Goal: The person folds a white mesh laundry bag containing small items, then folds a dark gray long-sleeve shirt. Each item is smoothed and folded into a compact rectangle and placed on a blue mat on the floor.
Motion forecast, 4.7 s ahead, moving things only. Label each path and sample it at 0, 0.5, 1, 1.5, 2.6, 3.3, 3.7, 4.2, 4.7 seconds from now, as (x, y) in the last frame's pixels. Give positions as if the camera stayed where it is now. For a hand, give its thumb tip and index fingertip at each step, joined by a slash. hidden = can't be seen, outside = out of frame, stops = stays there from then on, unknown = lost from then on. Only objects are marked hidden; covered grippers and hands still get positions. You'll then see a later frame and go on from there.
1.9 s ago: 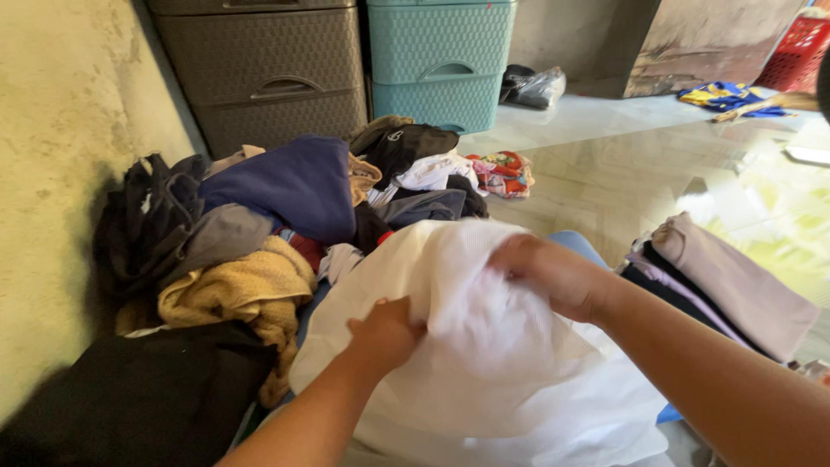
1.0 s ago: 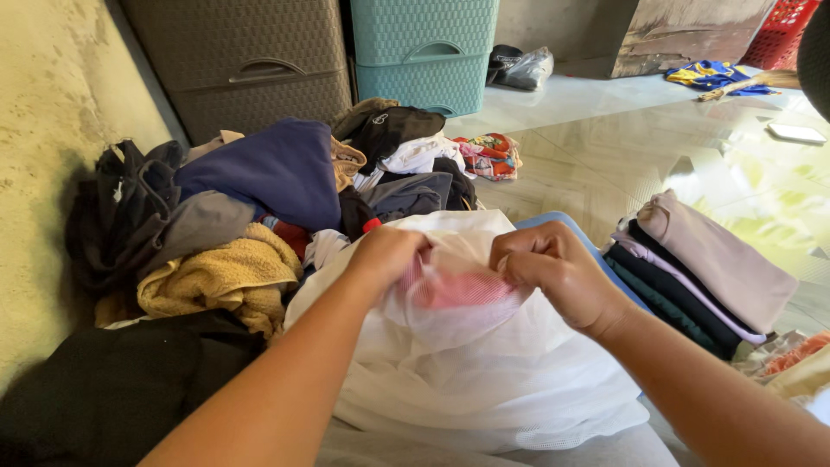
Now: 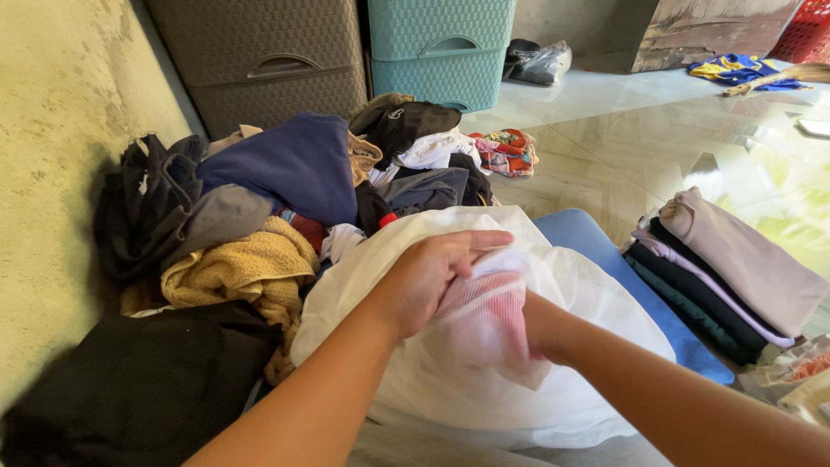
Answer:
white mesh-lined jacket with pink and gray sleeves: (477, 331) (480, 331) (452, 341) (471, 343) (459, 327) (436, 345) (443, 336) (459, 337) (441, 318)
left hand: (462, 271)/(505, 238) (350, 292)/(352, 268) (453, 256)/(462, 267) (465, 285)/(464, 277) (332, 346)/(332, 332) (444, 229)/(454, 243) (472, 243)/(489, 250) (396, 238)/(391, 244) (461, 264)/(462, 230)
right hand: (482, 337)/(472, 334) (571, 204)/(549, 208) (470, 264)/(482, 257) (528, 241)/(535, 248) (616, 232)/(597, 214) (505, 279)/(491, 270) (492, 287)/(472, 279) (551, 243)/(533, 236) (537, 256)/(514, 249)

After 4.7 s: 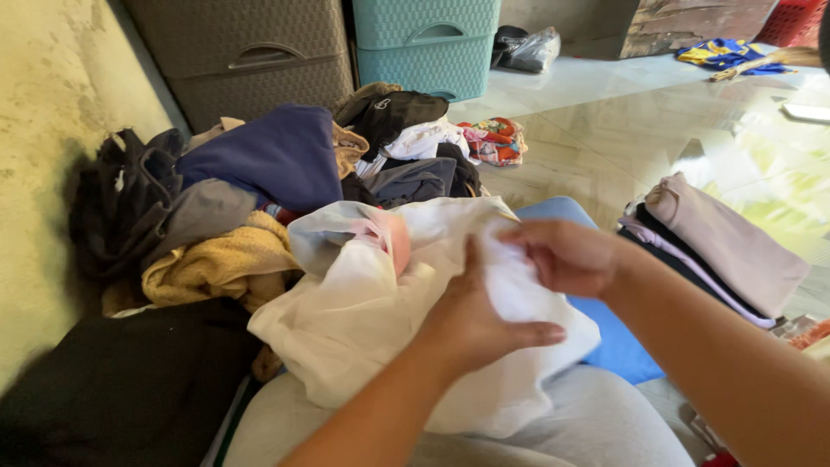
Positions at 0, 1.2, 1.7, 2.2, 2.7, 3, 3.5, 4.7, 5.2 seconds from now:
white mesh-lined jacket with pink and gray sleeves: (421, 311) (382, 336) (392, 309) (407, 321) (391, 338) (412, 333) (421, 321) (401, 319) (424, 309)
left hand: (440, 257)/(441, 223) (382, 379)/(389, 351) (271, 210)/(293, 193) (364, 301)/(376, 304) (283, 321)/(307, 305) (416, 369)/(418, 309) (386, 208)/(418, 227) (385, 309)/(385, 308) (369, 164)/(411, 157)
right hand: (516, 248)/(494, 241) (426, 347)/(422, 308) (533, 196)/(524, 181) (464, 308)/(480, 281) (416, 430)/(393, 422) (468, 285)/(463, 271) (492, 194)/(487, 168) (497, 233)/(500, 238) (500, 203)/(512, 181)

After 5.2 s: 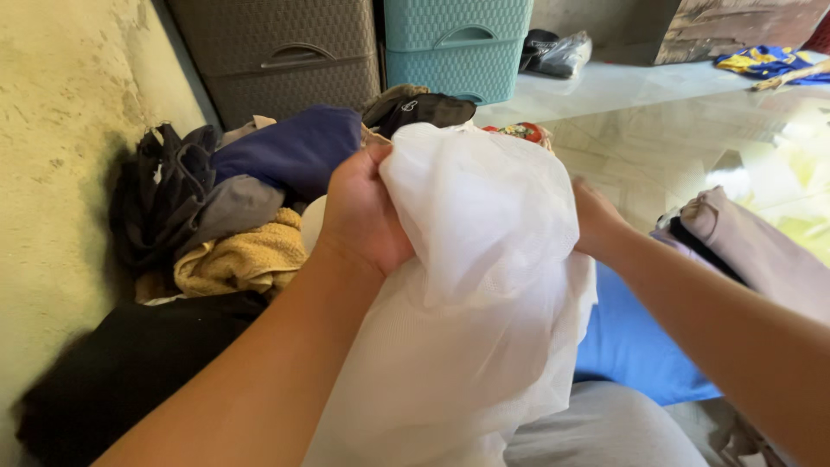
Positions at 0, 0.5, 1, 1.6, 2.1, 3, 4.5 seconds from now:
white mesh-lined jacket with pink and gray sleeves: (454, 305) (440, 336) (457, 334) (377, 320) (419, 327) (412, 335) (422, 337)
left hand: (410, 156)/(453, 150) (437, 210)/(437, 200) (427, 248)/(400, 202) (253, 223)/(249, 223) (482, 234)/(455, 236) (480, 251)/(475, 249) (330, 320)/(333, 311)
right hand: (535, 201)/(548, 179) (497, 265)/(493, 260) (557, 330)/(552, 331) (577, 211)/(579, 209) (497, 218)/(480, 229) (523, 256)/(515, 254) (558, 296)/(552, 295)

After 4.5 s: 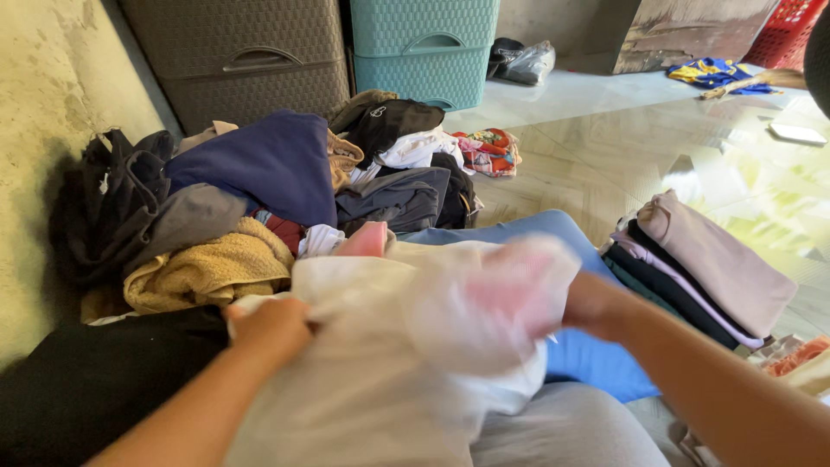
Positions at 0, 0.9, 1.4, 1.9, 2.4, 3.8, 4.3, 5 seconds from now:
white mesh-lined jacket with pink and gray sleeves: (402, 344) (360, 329) (343, 326) (367, 328) (350, 330) (328, 332) (350, 329) (450, 326)
left hand: (307, 331)/(310, 321) (456, 239)/(472, 247) (469, 225)/(458, 238) (487, 267)/(499, 237) (279, 265)/(282, 266) (449, 307)/(429, 286) (206, 260)/(157, 231) (393, 310)/(382, 264)
right hand: (535, 296)/(530, 296) (494, 291)/(515, 296) (507, 325)/(488, 278) (529, 299)/(514, 311) (609, 266)/(613, 261) (496, 351)/(498, 326) (629, 206)/(615, 214) (567, 266)/(581, 225)

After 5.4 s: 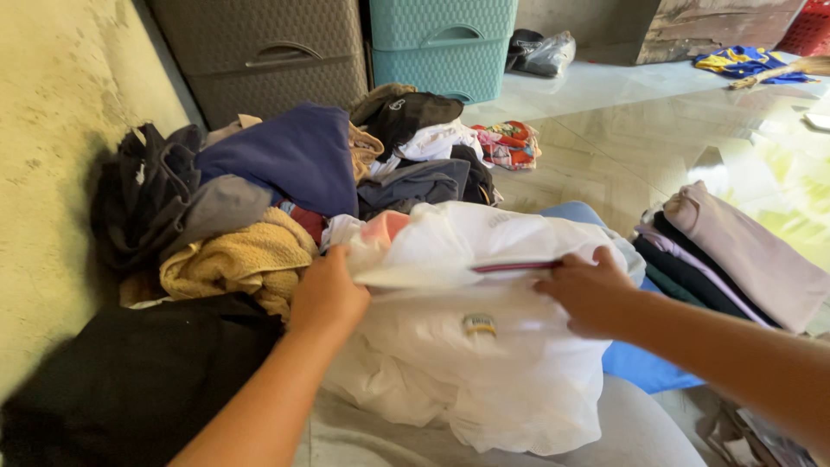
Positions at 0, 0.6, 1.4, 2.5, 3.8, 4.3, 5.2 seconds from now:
white mesh-lined jacket with pink and gray sleeves: (467, 324) (465, 295) (465, 311) (492, 276) (475, 241) (483, 223) (481, 259)
left hand: (367, 279)/(359, 247) (395, 160)/(416, 166) (326, 205)/(332, 192) (419, 388)/(454, 352) (480, 200)/(460, 165) (534, 254)/(475, 193) (353, 225)/(351, 197)
right hand: (561, 314)/(531, 286) (571, 180)/(563, 148) (649, 267)/(650, 249) (580, 421)/(546, 349) (517, 240)/(499, 256) (551, 181)/(585, 131) (746, 189)/(759, 166)

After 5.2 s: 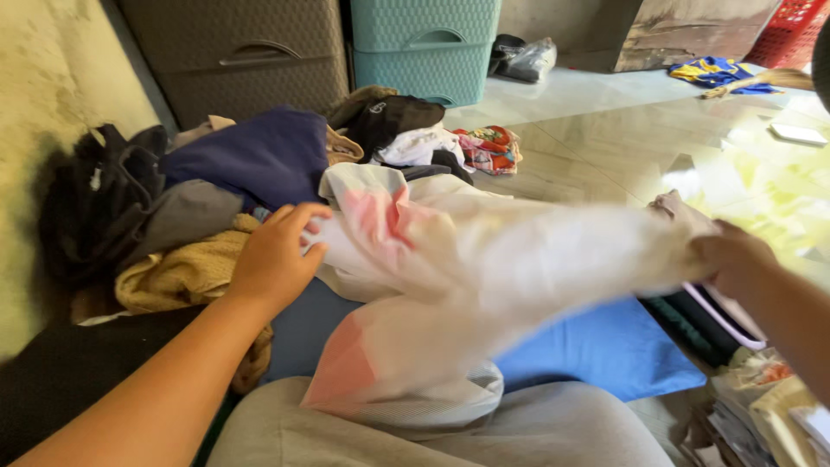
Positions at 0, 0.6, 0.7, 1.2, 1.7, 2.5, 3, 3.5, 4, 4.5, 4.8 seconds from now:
white mesh-lined jacket with pink and gray sleeves: (467, 279) (485, 303) (478, 303) (473, 301) (476, 293) (458, 301) (474, 303) (477, 295) (498, 289) (485, 261) (515, 256)
left hand: (332, 246)/(331, 216) (343, 201)/(330, 199) (354, 205)/(344, 203) (420, 247)/(423, 233) (436, 245)/(428, 246) (157, 180)/(157, 179) (142, 244)/(117, 245) (124, 157)/(128, 142) (326, 295)/(317, 276) (394, 289)/(332, 243) (343, 227)/(332, 193)
right hand: (730, 209)/(743, 187) (575, 312)/(566, 297) (598, 309)/(588, 300) (475, 256)/(477, 264) (460, 241)/(448, 241) (584, 362)/(565, 291) (622, 339)/(610, 371) (689, 286)/(679, 294) (527, 304)/(533, 278) (490, 214)/(507, 192) (607, 185)/(648, 157)

